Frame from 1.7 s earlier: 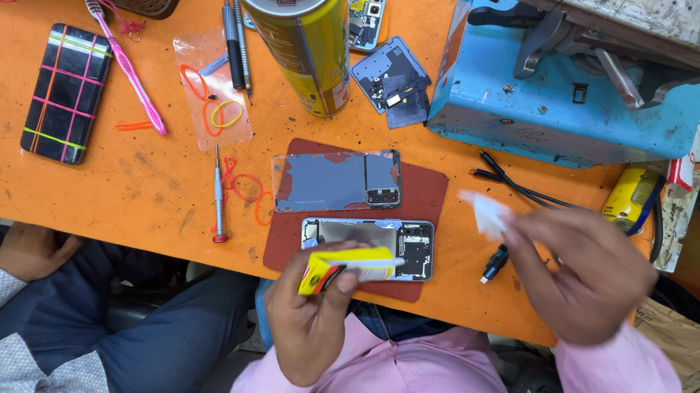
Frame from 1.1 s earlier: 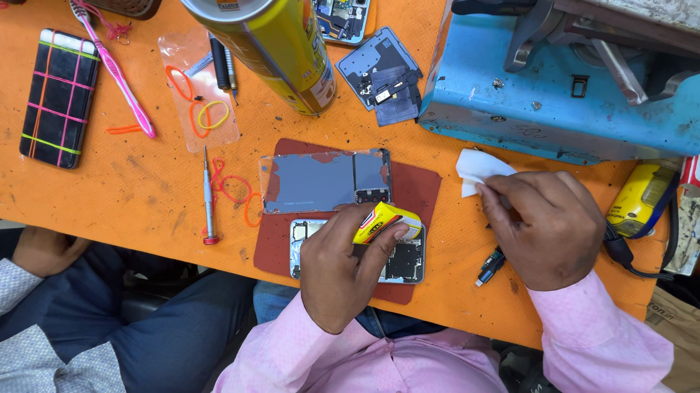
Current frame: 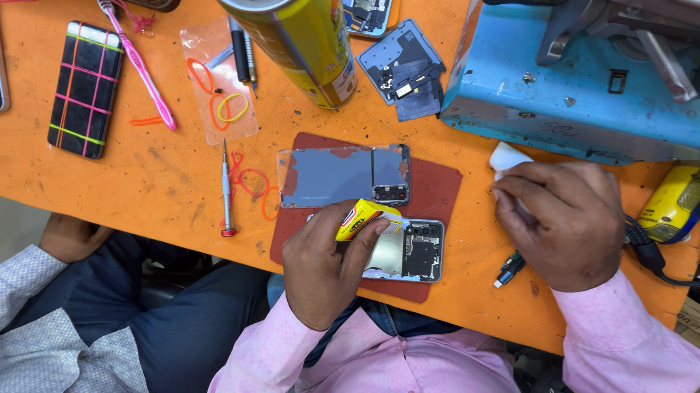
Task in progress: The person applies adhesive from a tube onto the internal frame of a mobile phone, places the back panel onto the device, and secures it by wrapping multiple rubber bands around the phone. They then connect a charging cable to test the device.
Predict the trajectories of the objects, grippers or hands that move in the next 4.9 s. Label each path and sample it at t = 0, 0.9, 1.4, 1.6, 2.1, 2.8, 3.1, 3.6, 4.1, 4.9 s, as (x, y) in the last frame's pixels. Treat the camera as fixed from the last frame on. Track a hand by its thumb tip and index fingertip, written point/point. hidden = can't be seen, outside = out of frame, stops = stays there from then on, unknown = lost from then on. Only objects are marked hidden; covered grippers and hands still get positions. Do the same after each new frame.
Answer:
yellow and white glue tube: (366, 218) (319, 219) (294, 220) (281, 219) (266, 228) (262, 255) (261, 264) (263, 278) (282, 277) (268, 273)
white cloth: (507, 160) (521, 178) stops
left hand: (382, 225)/(362, 204) (331, 221)/(311, 209) (304, 221)/(284, 209) (291, 220)/(271, 212) (274, 225)/(255, 217) (269, 251)/(252, 244) (270, 260)/(253, 252) (273, 274)/(255, 265) (293, 276)/(277, 261) (276, 268)/(261, 258)
right hand: (502, 194)/(507, 185) (518, 190)/(520, 189) (513, 192)/(520, 191) (512, 190)/(521, 191) (512, 194)/(522, 188) stops

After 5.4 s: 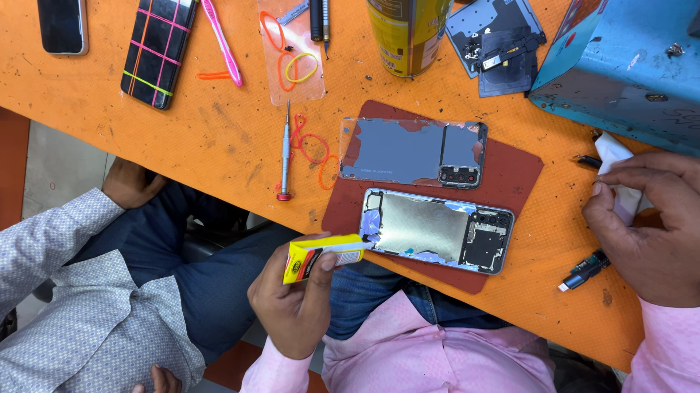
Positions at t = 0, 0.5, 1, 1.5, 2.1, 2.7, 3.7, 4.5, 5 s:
yellow and white glue tube: (324, 257) (335, 264) (363, 271) (399, 277) (436, 283) (463, 289) (480, 265) (486, 250) (472, 252)
white cloth: (620, 175) (617, 175) (617, 166) (635, 163) (652, 164) (660, 162) (683, 160) (694, 159) (696, 164)
left hand: (332, 251)/(323, 238) (346, 262)/(332, 247) (373, 272)/(358, 255) (410, 278)/(395, 258) (447, 288)/(436, 260) (475, 298)/(464, 269) (487, 274)/(478, 243) (486, 260)/(487, 225) (474, 269)/(458, 234)

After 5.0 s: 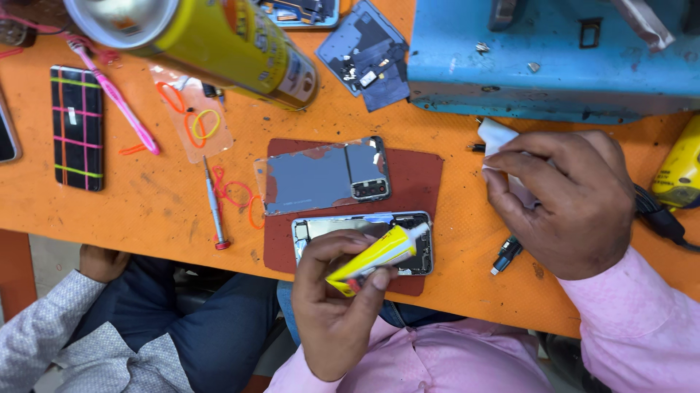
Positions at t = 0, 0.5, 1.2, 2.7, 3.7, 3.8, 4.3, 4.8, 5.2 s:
yellow and white glue tube: (374, 258) (450, 280) (268, 187) (277, 128) stops
white cloth: (499, 142) (516, 161) stops
phone back panel: (324, 177) (324, 177) (324, 177) (338, 201) (361, 234) (364, 236) (369, 245) stops
left hand: (383, 272)/(360, 243) (409, 326)/(397, 272) (220, 215)/(222, 195) (290, 225)/(279, 207) (332, 300)/(309, 284) (339, 301)/(313, 273) (362, 289)/(361, 239) (368, 289)/(368, 235) (365, 291)/(368, 235)
right hand: (492, 171)/(496, 162) (448, 301)/(456, 254) (391, 211)/(391, 138) (386, 184)/(387, 180) (432, 236)/(415, 236) (435, 243)/(421, 241) (453, 268)/(451, 198) (445, 269)/(440, 209) (443, 270)/(435, 208)

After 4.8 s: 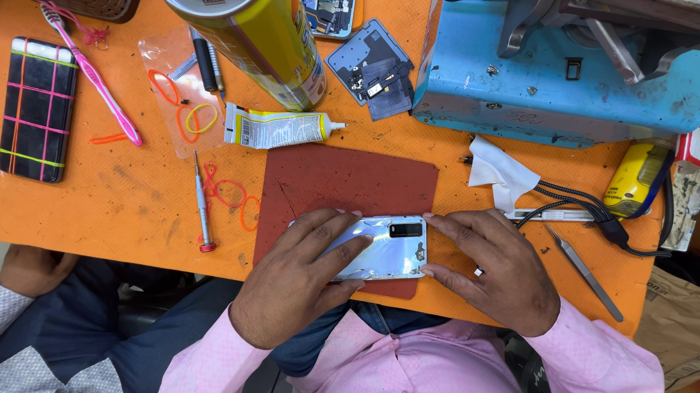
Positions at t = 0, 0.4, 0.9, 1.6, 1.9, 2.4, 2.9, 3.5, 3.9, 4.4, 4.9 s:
phone back panel: (359, 248) (358, 248) (359, 248) (361, 293) (369, 311) (312, 317) (346, 322) (344, 321) (331, 306) (383, 330) (391, 323)
left hand: (359, 289)/(366, 236) (357, 290)/(365, 235) (359, 288)/(367, 238) (353, 321)/(378, 290) (347, 325)/(374, 318) (297, 302)/(320, 314) (318, 312)/(357, 323) (324, 325)/(346, 317) (309, 319)/(324, 305) (345, 388)/(377, 316) (350, 355)/(391, 300)
right hand: (429, 272)/(429, 216) (427, 273)/(426, 215) (427, 271)/(430, 214) (454, 291)/(452, 278) (460, 283)/(464, 290) (611, 218)/(613, 252) (471, 308)/(461, 281) (493, 303)/(495, 313) (519, 222)/(529, 202) (464, 264)/(469, 248) (448, 266)/(457, 250)

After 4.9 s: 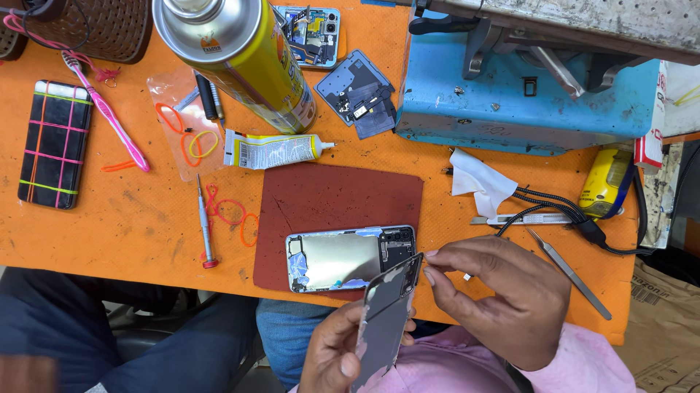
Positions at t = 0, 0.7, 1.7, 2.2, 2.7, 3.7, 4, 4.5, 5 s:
white cloth: (481, 181) (481, 181) (479, 186) (473, 184) (460, 198) stops
phone back panel: (384, 325) (377, 332) (353, 261) (353, 260) (352, 259) (351, 266) (351, 267) (346, 264) (344, 266)
left hand: (347, 358)/(387, 307) (324, 343)/(392, 304) (353, 298)/(350, 243) (352, 300)/(352, 240) (352, 299)/(351, 242) (307, 271)/(305, 236) (305, 277)/(316, 252) (319, 290)/(321, 256) (312, 292)/(315, 261)
right hand: (433, 269)/(440, 253) (532, 210)/(543, 210) (501, 205)/(515, 206) (467, 226)/(483, 186) (409, 276)/(411, 217) (411, 280)/(413, 220) (408, 282)/(406, 224) (349, 286)/(343, 231) (396, 292)/(389, 232)

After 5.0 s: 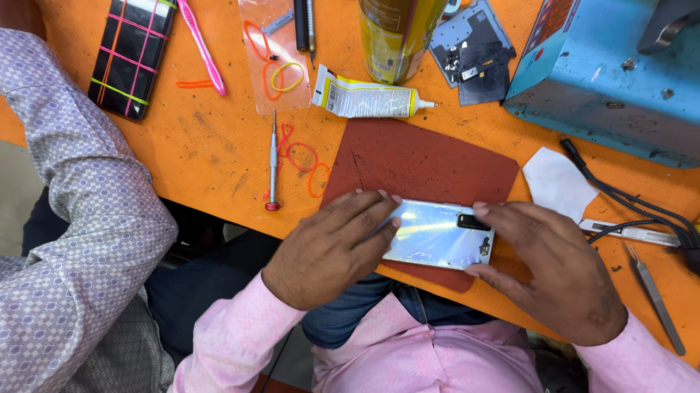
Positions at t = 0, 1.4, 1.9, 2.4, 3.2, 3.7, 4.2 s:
light blue mobile phone: (421, 234) (245, 250) (263, 260) (412, 319) (442, 300) (288, 176) (417, 262)
orange rubber band: (318, 180) (312, 178) hidden hidden (501, 303) (379, 234) (452, 260)
left hand: (380, 254)/(391, 222) (241, 259)/(248, 247) (258, 271)/(269, 252) (390, 329)/(415, 294) (444, 309)/(423, 260) (241, 174)/(244, 139) (418, 282)/(346, 198)
right hand: (470, 271)/(483, 205) (313, 216)/(318, 205) (313, 210)/(314, 201) (470, 272)/(478, 269) outside/(485, 223) outside/(484, 355) outside/(444, 243)

